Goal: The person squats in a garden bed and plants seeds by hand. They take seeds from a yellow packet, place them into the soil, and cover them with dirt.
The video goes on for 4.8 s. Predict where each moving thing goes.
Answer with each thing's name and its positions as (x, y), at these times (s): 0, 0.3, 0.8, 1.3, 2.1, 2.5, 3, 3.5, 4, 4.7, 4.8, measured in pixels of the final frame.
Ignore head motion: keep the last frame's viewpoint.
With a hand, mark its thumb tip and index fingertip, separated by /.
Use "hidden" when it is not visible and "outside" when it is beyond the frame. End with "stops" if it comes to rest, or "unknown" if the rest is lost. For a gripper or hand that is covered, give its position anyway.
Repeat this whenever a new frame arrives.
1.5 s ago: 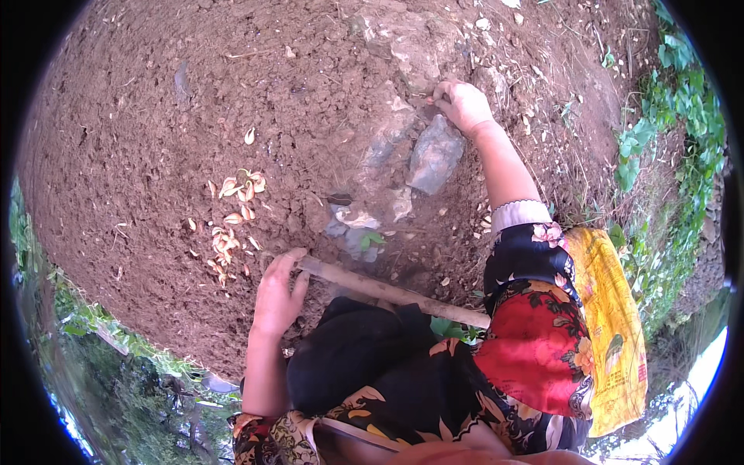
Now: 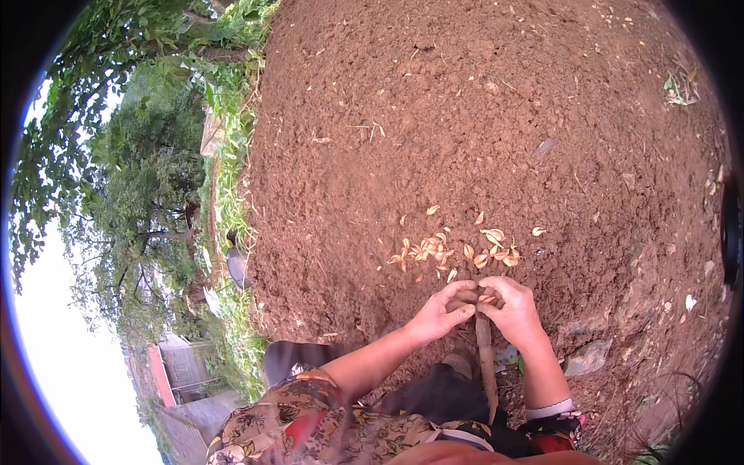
handful of shallot bulbs: (430, 249) (430, 249) (430, 249) (430, 249) (430, 249) (430, 249) (430, 249) (430, 249) (434, 248) (265, 292) (243, 310)
orange shallot bulb: (486, 299) (447, 275) (435, 284) (435, 299) (263, 294) (244, 289) (274, 272) hidden hidden (282, 327) (278, 329)
left hand: (474, 304)/(477, 288) (445, 275)/(446, 271) (432, 287)/(435, 282) (435, 308)/(437, 293) (257, 295)/(255, 292) (249, 288)/(247, 286) (270, 272)/(270, 269) (304, 272)/(298, 281) (308, 265)/(304, 271) (272, 313)/(291, 319) (268, 313)/(286, 319)
right hand: (481, 307)/(485, 285) (449, 287)/(448, 273) (440, 289)/(439, 280) (440, 304)/(440, 298) (466, 279)/(459, 271) (420, 302)/(416, 295) (389, 254)/(393, 248) (466, 252)/(488, 234) (445, 257)/(454, 241) (297, 296)/(297, 276) (266, 325)/(258, 310)

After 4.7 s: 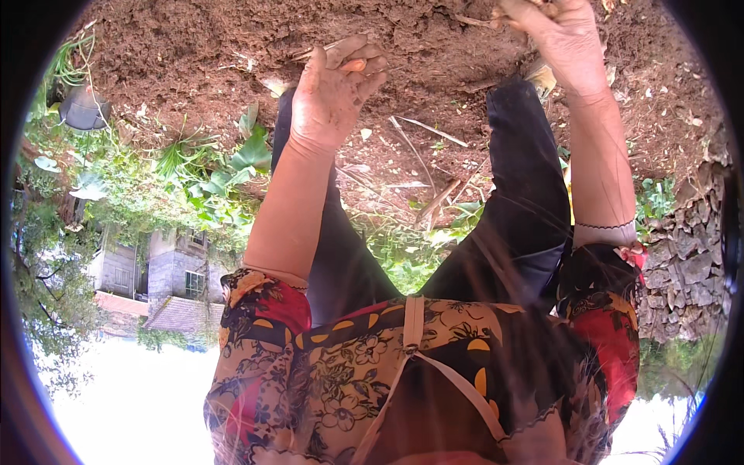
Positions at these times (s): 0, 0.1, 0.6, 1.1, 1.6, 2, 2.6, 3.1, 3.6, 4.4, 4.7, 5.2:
handful of shallot bulbs: (537, 8) (385, 68) (189, 183) (160, 203) (148, 217) (109, 262) (120, 187) (106, 210) (107, 173) (119, 129) (122, 119) (117, 126)
left hand: (314, 49)/(359, 41) (305, 54)/(369, 43) (232, 123)/(243, 120) (213, 138)/(212, 136) (195, 149)/(197, 146) (154, 152)/(156, 148) (157, 131)/(160, 125) (126, 166)/(125, 165) (123, 141)/(126, 131) (192, 117)/(179, 118) (199, 132)/(203, 133) (237, 190)/(238, 191)
right hand: outside (396, 75)/(364, 45) (258, 194)/(224, 166) (212, 203)/(185, 184) (216, 206)/(188, 189) (177, 222)/(151, 205) (144, 174)/(134, 170) (120, 198)/(112, 196) (104, 148)/(121, 131) (121, 101)/(122, 105) (124, 92)/(124, 96) (119, 96)/(118, 104)

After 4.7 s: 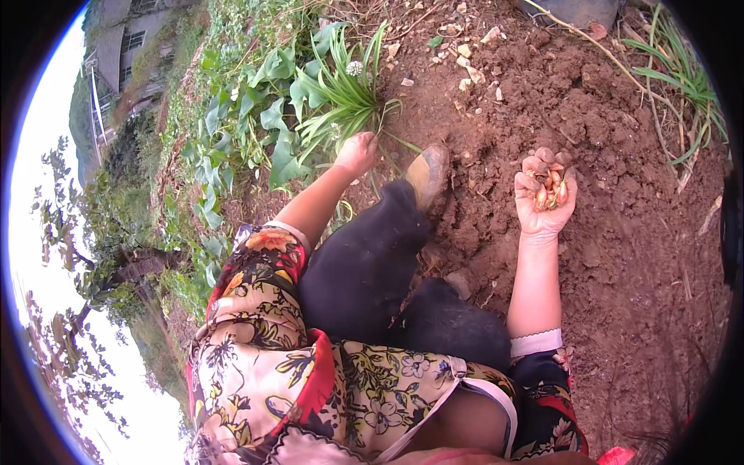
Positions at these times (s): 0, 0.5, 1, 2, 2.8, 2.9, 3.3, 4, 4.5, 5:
handful of shallot bulbs: (550, 191) (553, 191) (589, 227) (568, 238) (560, 237) (564, 233) (558, 230) (556, 230) (554, 227) (549, 234)
shallot bulb: hidden hidden hidden (587, 250) (602, 255) (592, 250) (610, 242) (650, 170) (650, 175) (650, 180)
left hand: (376, 140)/(372, 143) (275, 192)/(271, 188) (608, 165)/(612, 187) (581, 209)/(589, 227) (573, 211)/(577, 225) (574, 209)/(576, 225) (568, 205)/(571, 221) (568, 207)/(569, 223) (565, 203)/(566, 217) (567, 209)/(568, 224)
right hand: (571, 169)/(564, 158) (580, 173)/(570, 158) (610, 214)/(614, 206) (583, 261)/(593, 259) (592, 254)/(601, 246) (586, 250)/(594, 242) (603, 243)/(613, 235) (662, 177)/(662, 173) (642, 154)/(640, 151) (577, 236)/(590, 215)

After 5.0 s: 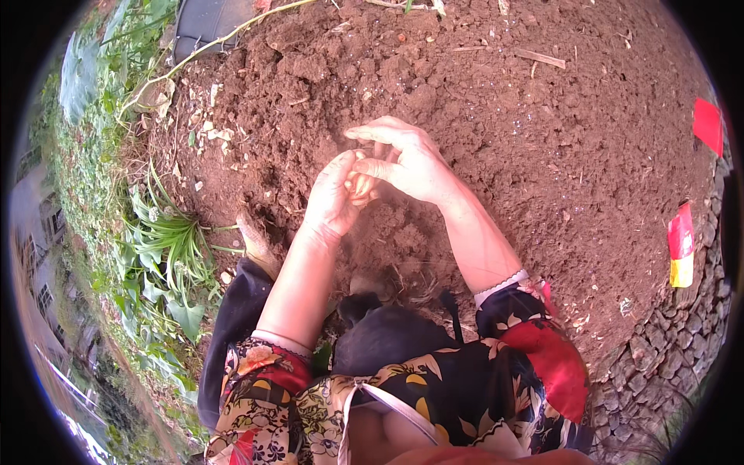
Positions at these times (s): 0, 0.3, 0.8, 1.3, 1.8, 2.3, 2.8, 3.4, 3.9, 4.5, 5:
handful of shallot bulbs: (359, 181) (361, 191) (350, 187) (343, 184) (343, 179) (345, 169) (356, 177) (345, 179) (344, 179) (343, 174) (359, 183)
shallot bulb: hidden (364, 162) (370, 136) (363, 59) (360, 78) (357, 100) stops
shallot bulb: hidden hidden hidden hidden hidden hidden (385, 156) (463, 71) (441, 66) hidden hidden
left hand: (350, 148)/(366, 155) (349, 159)/(367, 161) (336, 158)/(350, 156) (327, 155)/(341, 152) (327, 151)/(341, 148) (323, 141)/(345, 142) (342, 147)/(360, 153) (331, 151)/(345, 154) (330, 152)/(345, 155) (324, 146)/(346, 151) (332, 145)/(368, 158)
right hand: (364, 157)/(359, 129) (372, 168)/(370, 154) (378, 141)/(375, 127) (355, 64)/(357, 57) (343, 71)/(343, 73) (363, 160)/(354, 135) (382, 162)/(386, 148) (471, 62)/(459, 59) (447, 63)/(446, 59) (434, 105)/(433, 88) (358, 164)/(360, 150)

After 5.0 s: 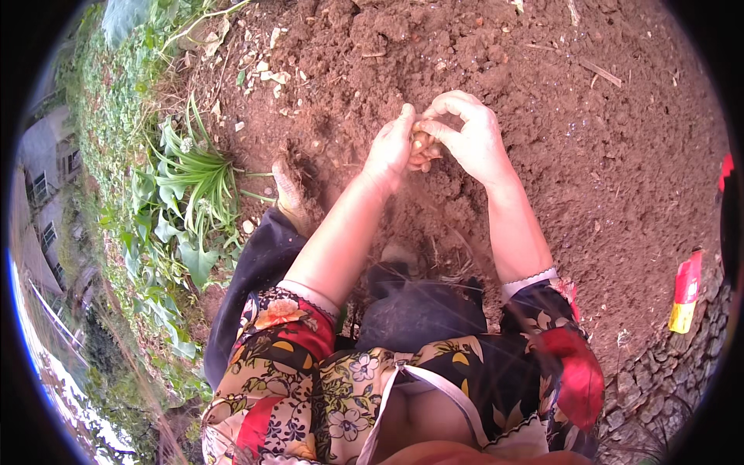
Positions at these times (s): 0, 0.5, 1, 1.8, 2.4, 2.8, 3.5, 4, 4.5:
handful of shallot bulbs: (422, 145) (413, 146) (407, 136) (426, 154) (418, 153) (415, 151) (419, 144) (401, 138) (400, 134)
shallot bulb: (423, 121) (450, 70) (444, 73) stops
shallot bulb: hidden hidden hidden (453, 141) (533, 95) (524, 86) stops
shallot bulb: hidden hidden hidden hidden hidden hidden hidden (482, 109) (462, 97)
left hand: (404, 102)/(435, 124) (403, 108)/(428, 125) (391, 98)/(421, 109) (413, 119)/(441, 127) (407, 120)/(431, 127) (405, 118)/(429, 126) (405, 114)/(432, 111) (384, 108)/(409, 103) (384, 106)/(408, 102)
right hand: (429, 125)/(433, 113) (457, 69)/(458, 67) (458, 74)/(454, 70) (460, 147)/(462, 132) (534, 96)/(540, 94) (526, 88)/(526, 85) (461, 151)/(463, 122) (487, 115)/(491, 109) (470, 103)/(468, 101)

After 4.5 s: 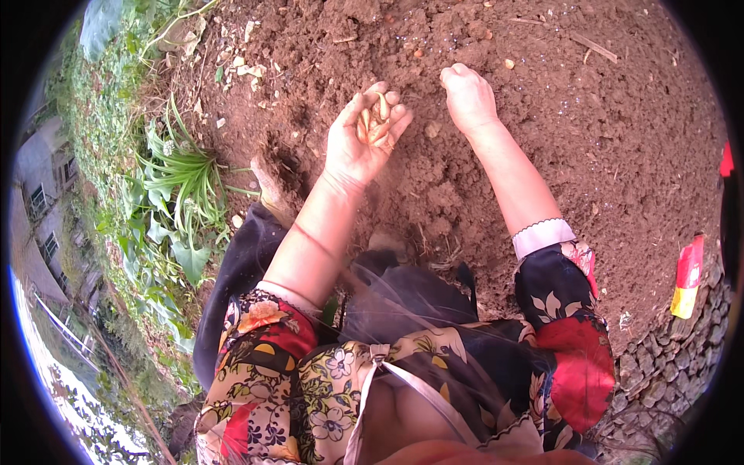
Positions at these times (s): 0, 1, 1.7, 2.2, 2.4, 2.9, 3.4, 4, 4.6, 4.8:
handful of shallot bulbs: (375, 122) (406, 144) (399, 135) (409, 151) (398, 148) (399, 151) (396, 147) (415, 152) (426, 175) (429, 180)
shallot bulb: hidden hidden hidden (427, 140) (465, 149) (491, 107) hidden hidden (478, 113) (478, 113)
left hand: (356, 94)/(382, 88) (400, 108)/(429, 106) (389, 97)/(422, 96) (395, 110)/(434, 110) (392, 111)/(429, 108) (394, 115)/(422, 114) (389, 110)/(419, 112) (393, 105)/(442, 108) (426, 131)/(452, 129) (441, 142)/(456, 143)
right hand: (452, 84)/(450, 83) (529, 99)/(535, 95) (531, 96)/(535, 93) (438, 146)/(438, 129) (463, 152)/(470, 140) (501, 116)/(496, 105) (481, 120)/(477, 118) (445, 152)/(443, 134) (458, 166)/(461, 158) (459, 171)/(469, 165)

